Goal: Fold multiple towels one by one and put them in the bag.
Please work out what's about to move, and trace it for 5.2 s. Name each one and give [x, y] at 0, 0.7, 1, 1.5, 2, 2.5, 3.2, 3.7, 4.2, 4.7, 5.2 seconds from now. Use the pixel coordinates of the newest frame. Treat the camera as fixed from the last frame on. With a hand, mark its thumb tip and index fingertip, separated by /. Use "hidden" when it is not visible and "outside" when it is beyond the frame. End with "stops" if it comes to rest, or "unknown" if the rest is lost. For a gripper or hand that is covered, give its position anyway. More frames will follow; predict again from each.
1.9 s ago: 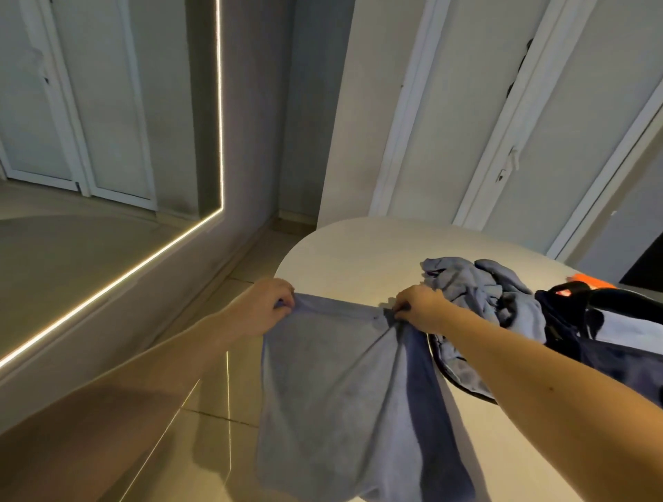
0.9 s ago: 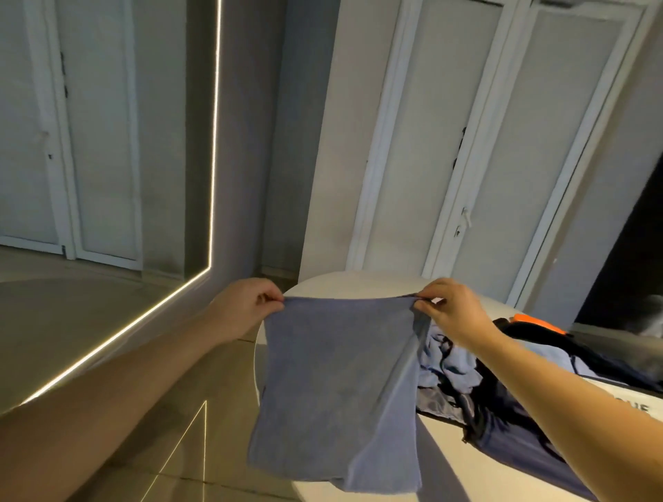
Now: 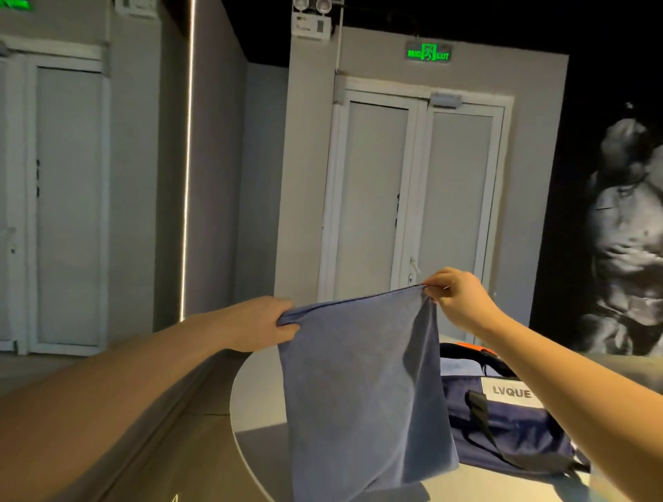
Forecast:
blue-grey towel: [363, 391] [356, 385] [353, 401] [322, 336] [321, 455] outside [326, 461] [325, 463] [323, 464] [339, 478] outside
left hand: [298, 325]/[282, 331] [299, 313]/[286, 328] [290, 321]/[271, 330] [265, 282]/[258, 294] [230, 492]/[232, 496] outside [270, 405]/[267, 412] [276, 418]/[277, 404] [311, 472]/[300, 440] outside outside
right hand: [431, 289]/[423, 289] [437, 306]/[430, 299] [422, 312]/[418, 312] [393, 295]/[391, 297] [400, 481]/[402, 487] outside [380, 419]/[385, 427] [374, 424]/[375, 418] [349, 447]/[358, 445] [408, 495]/[418, 493] outside

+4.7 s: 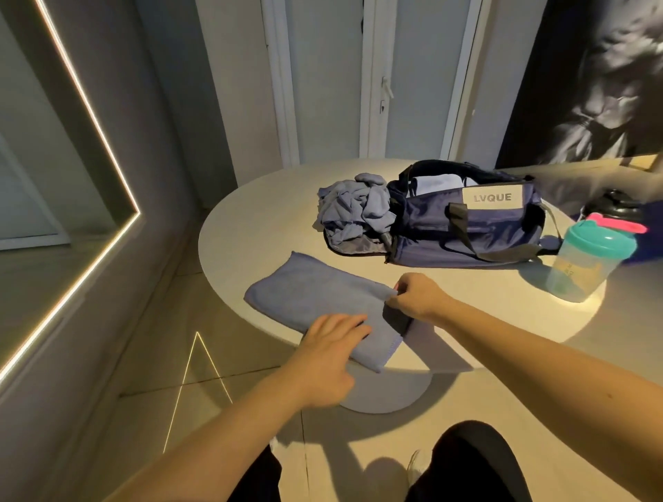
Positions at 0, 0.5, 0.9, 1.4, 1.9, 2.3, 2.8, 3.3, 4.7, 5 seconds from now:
blue-grey towel: [323, 300] [353, 315] [350, 303] [341, 290] [339, 314] [339, 318] [341, 337] [390, 277] [496, 162] [484, 172]
left hand: [345, 366]/[369, 324] [356, 373]/[360, 352] [342, 320]/[345, 319] [309, 265]/[304, 271] [312, 304]/[304, 311] [319, 334]/[305, 340] [319, 333]/[318, 355] [398, 250]/[380, 244] [495, 161]/[494, 170] [458, 167]/[457, 159]
right hand: [390, 300]/[399, 298] [411, 336]/[414, 319] [407, 328]/[395, 316] [364, 261]/[375, 270] [350, 285]/[357, 278] [339, 316]/[348, 296] [362, 337]/[376, 339] [398, 254]/[408, 275] [500, 169]/[505, 167] [496, 177]/[496, 170]

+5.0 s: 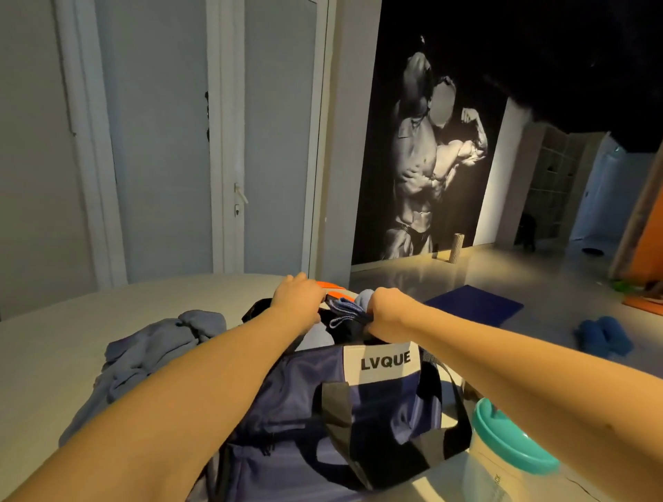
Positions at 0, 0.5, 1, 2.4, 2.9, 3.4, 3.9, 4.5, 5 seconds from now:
blue-grey towel: [350, 308] [354, 325] [364, 329] [368, 325] [368, 325] hidden hidden hidden hidden
blue-grey towel with YOGA FITNESS print: hidden hidden hidden [103, 432] [96, 416] outside hidden hidden hidden
left hand: [319, 310]/[316, 297] [334, 294]/[344, 280] [383, 358]/[345, 369] [57, 481]/[49, 473] [69, 405]/[69, 415] outside unknown
right hand: [368, 328]/[365, 315] [359, 337]/[370, 335] [396, 350]/[396, 344] [191, 397]/[189, 385] [127, 363]/[125, 386] outside unknown

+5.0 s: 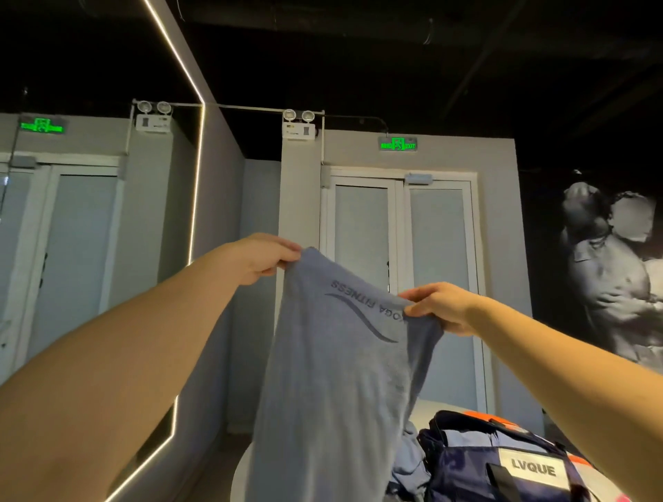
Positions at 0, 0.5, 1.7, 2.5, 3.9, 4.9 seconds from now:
blue-grey towel with YOGA FITNESS print: [337, 388] [325, 384] [337, 487] outside outside outside
left hand: [298, 257]/[303, 253] [277, 243]/[286, 231] [292, 397]/[290, 397] outside outside outside
right hand: [406, 312]/[397, 305] [414, 275]/[405, 286] [369, 399]/[369, 402] [366, 492]/[362, 487] outside outside

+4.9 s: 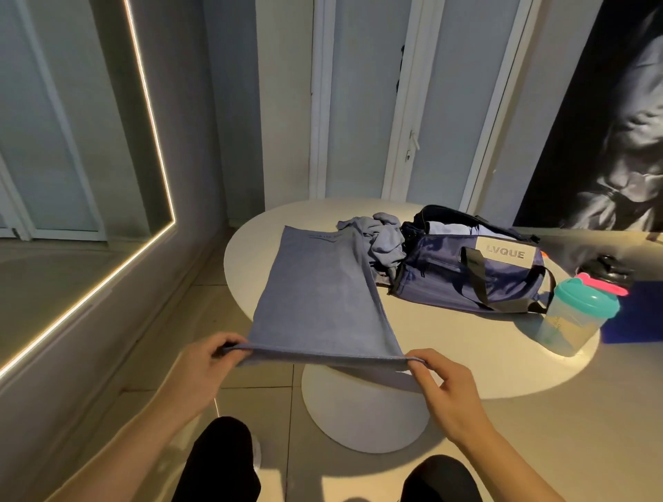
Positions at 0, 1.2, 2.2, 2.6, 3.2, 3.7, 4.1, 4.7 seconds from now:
blue-grey towel with YOGA FITNESS print: [321, 300] [317, 300] [303, 222] [310, 183] [331, 184] [308, 199] [294, 226] [281, 208]
left hand: [242, 353]/[251, 348] [273, 237]/[273, 241] [244, 159]/[244, 154] [237, 80]/[235, 70] [249, 66]/[249, 54] [235, 88]/[242, 67] [241, 130]/[226, 131] [227, 122]/[223, 123]
right hand: [413, 361]/[399, 362] [335, 229]/[339, 238] [367, 166]/[368, 172] [395, 116]/[389, 116] [423, 81]/[419, 78] [410, 113]/[395, 113] [376, 145]/[371, 146] [365, 154]/[364, 155]

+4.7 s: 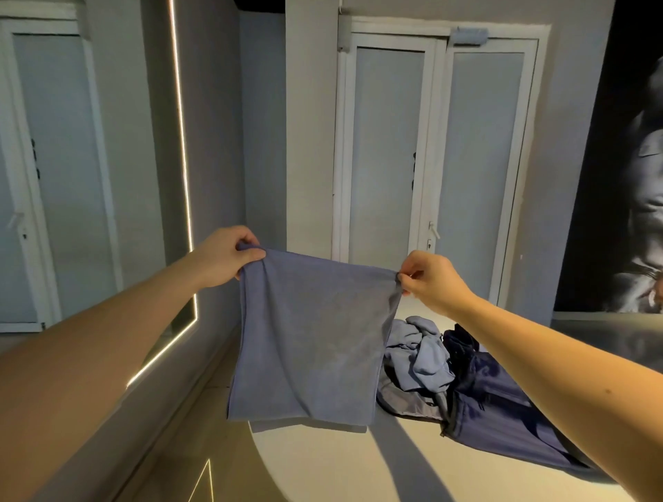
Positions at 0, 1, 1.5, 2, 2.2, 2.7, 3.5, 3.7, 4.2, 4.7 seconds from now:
blue-grey towel with YOGA FITNESS print: [314, 337] [359, 464] outside [365, 457] [363, 460] [366, 462] outside outside outside [360, 477]
left hand: [262, 252]/[258, 253] [272, 477]/[272, 493] outside [302, 401]/[303, 402] [300, 411]/[298, 403] [343, 459]/[334, 423] outside outside outside [321, 454]/[316, 458]
right hand: [405, 276]/[404, 279] [452, 451]/[466, 462] [451, 470]/[454, 486] [430, 414]/[435, 421] [430, 419]/[435, 414] [397, 455]/[404, 428] outside outside outside [375, 426]/[392, 441]

